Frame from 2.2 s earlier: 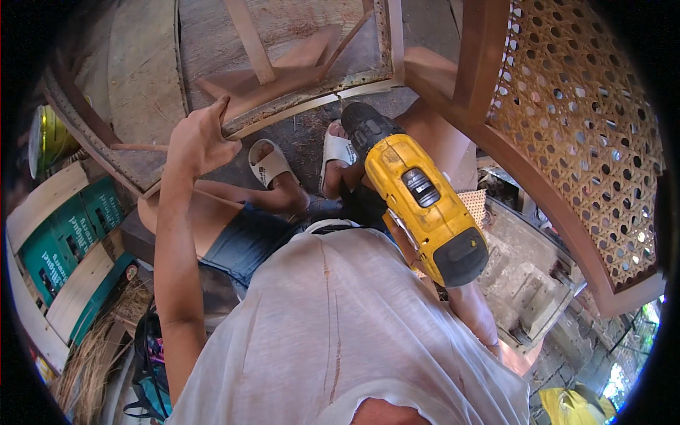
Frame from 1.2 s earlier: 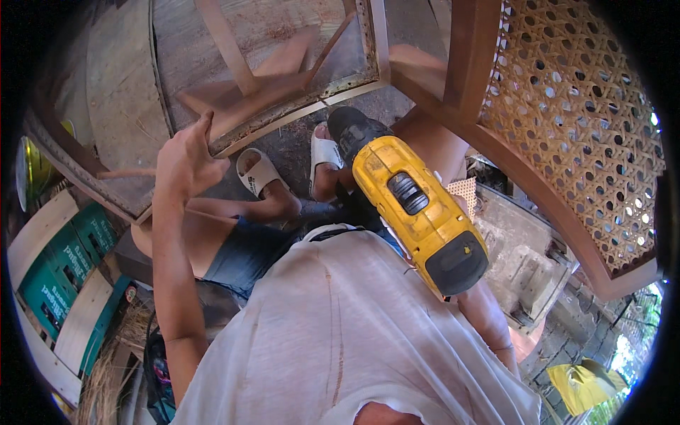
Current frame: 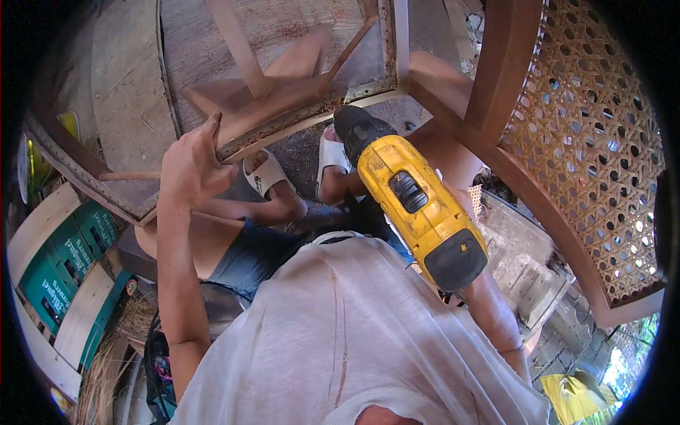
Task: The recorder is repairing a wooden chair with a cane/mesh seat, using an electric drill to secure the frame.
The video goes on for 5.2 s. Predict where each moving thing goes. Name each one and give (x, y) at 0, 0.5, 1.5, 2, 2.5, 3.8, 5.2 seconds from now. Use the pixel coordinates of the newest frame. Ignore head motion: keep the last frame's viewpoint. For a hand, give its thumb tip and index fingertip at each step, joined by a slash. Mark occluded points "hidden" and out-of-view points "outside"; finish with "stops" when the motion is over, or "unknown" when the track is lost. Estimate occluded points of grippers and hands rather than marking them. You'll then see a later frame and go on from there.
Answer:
yellow and black cordless drill: (409, 195) (403, 183) (463, 238) (457, 227) (433, 219) (412, 218) (403, 195)
left hand: (221, 168)/(217, 111) (224, 162)/(217, 111) (304, 134)/(319, 81) (219, 166)/(202, 134) (216, 159)/(205, 132) (219, 156)/(209, 127) (217, 162)/(208, 130)
right hand: (401, 204)/(399, 185) (396, 211)/(404, 182) (437, 266)/(443, 239) (422, 248)/(426, 221) (407, 251)/(411, 222) (405, 240)/(412, 215) (398, 209)/(408, 182)

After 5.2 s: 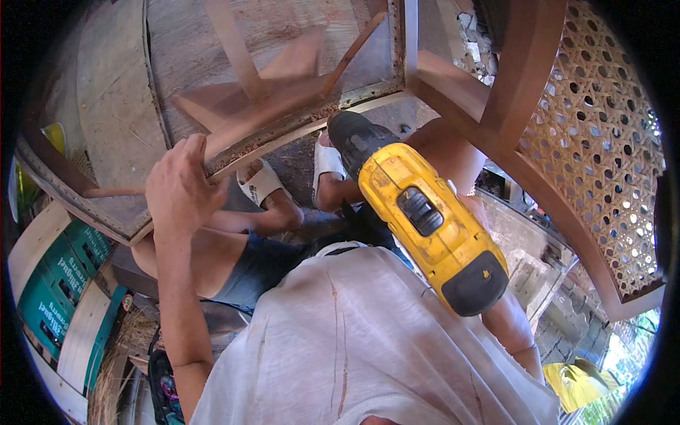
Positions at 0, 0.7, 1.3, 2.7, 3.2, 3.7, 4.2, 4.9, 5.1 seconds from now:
yellow and black cordless drill: (415, 210) (407, 185) (458, 234) (439, 232) (419, 227) (423, 224) (415, 231) (406, 226) (404, 223)
left hand: (214, 176)/(204, 142) (218, 164)/(203, 142) (224, 163)/(202, 134) (217, 175)/(196, 146) (213, 169)/(200, 146) stops
right hand: (412, 224)/(419, 196) (397, 228)/(399, 190) (433, 269)/(434, 234) (419, 260)/(417, 233) (404, 249)/(405, 217) (405, 249)/(409, 221) (412, 249)/(421, 224) (407, 235)/(410, 214) (402, 234)/(406, 209)

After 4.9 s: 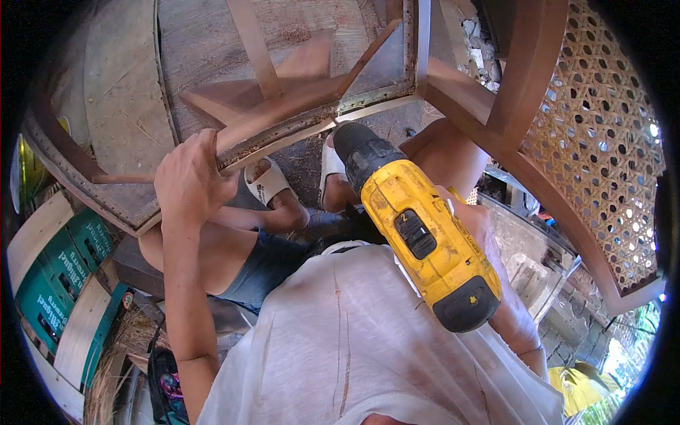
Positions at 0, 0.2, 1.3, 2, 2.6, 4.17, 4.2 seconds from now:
yellow and black cordless drill: (416, 222) (415, 219) (396, 190) (464, 239) (449, 233) (417, 235) (417, 236)
left hand: (226, 168)/(216, 140) (230, 165)/(214, 145) (227, 162)/(210, 147) (267, 115)/(244, 85) (241, 75)/(234, 72) (217, 168)/(206, 153) (217, 167)/(207, 153)
right hand: (417, 230)/(420, 211) (413, 229)/(417, 206) (398, 232)/(408, 185) (444, 270)/(441, 248) (436, 250)/(427, 227) (407, 260)/(413, 230) (406, 259)/(413, 230)

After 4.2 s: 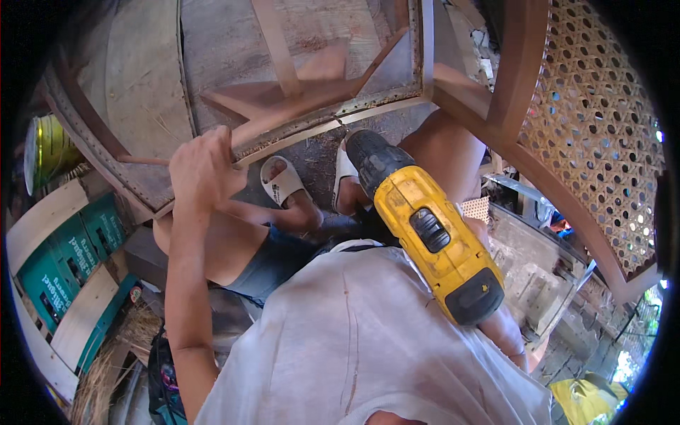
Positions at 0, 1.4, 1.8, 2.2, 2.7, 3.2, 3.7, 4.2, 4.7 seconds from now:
yellow and black cordless drill: (424, 223) (406, 210) (395, 201) (387, 180) (449, 232) (430, 241) (422, 228) (424, 223) (420, 230)
left hand: (235, 159)/(226, 145) (236, 167)/(227, 141) (234, 162)/(225, 146) (236, 153)/(226, 142) (237, 155)/(224, 143) (246, 165)/(232, 152) (245, 167)/(230, 153) (256, 165)/(230, 156) (252, 170)/(233, 159)
right hand: (414, 246)/(421, 217) (407, 215)/(414, 201) (402, 215)/(411, 197) (392, 217)/(403, 189) (432, 268)/(436, 233) (420, 268)/(424, 236) (415, 245)/(420, 224) (415, 242)/(423, 222) (419, 238)/(428, 228)

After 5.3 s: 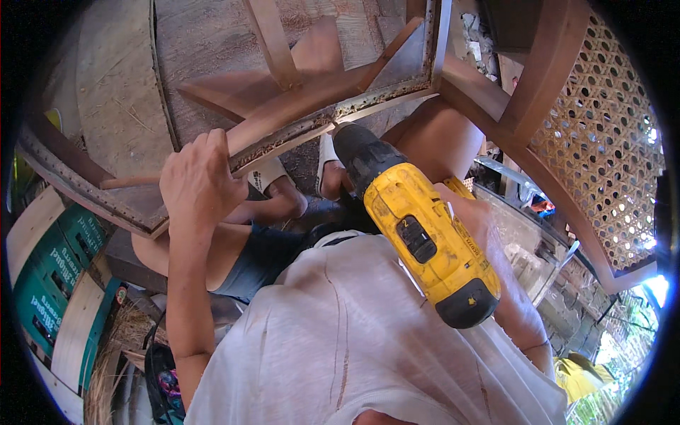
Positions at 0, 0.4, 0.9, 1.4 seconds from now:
yellow and black cordless drill: (416, 222) (407, 216) (402, 209) (392, 195)
right hand: (421, 227)/(421, 207) (417, 222)/(418, 201) (411, 216)/(413, 196) (404, 221)/(418, 195)

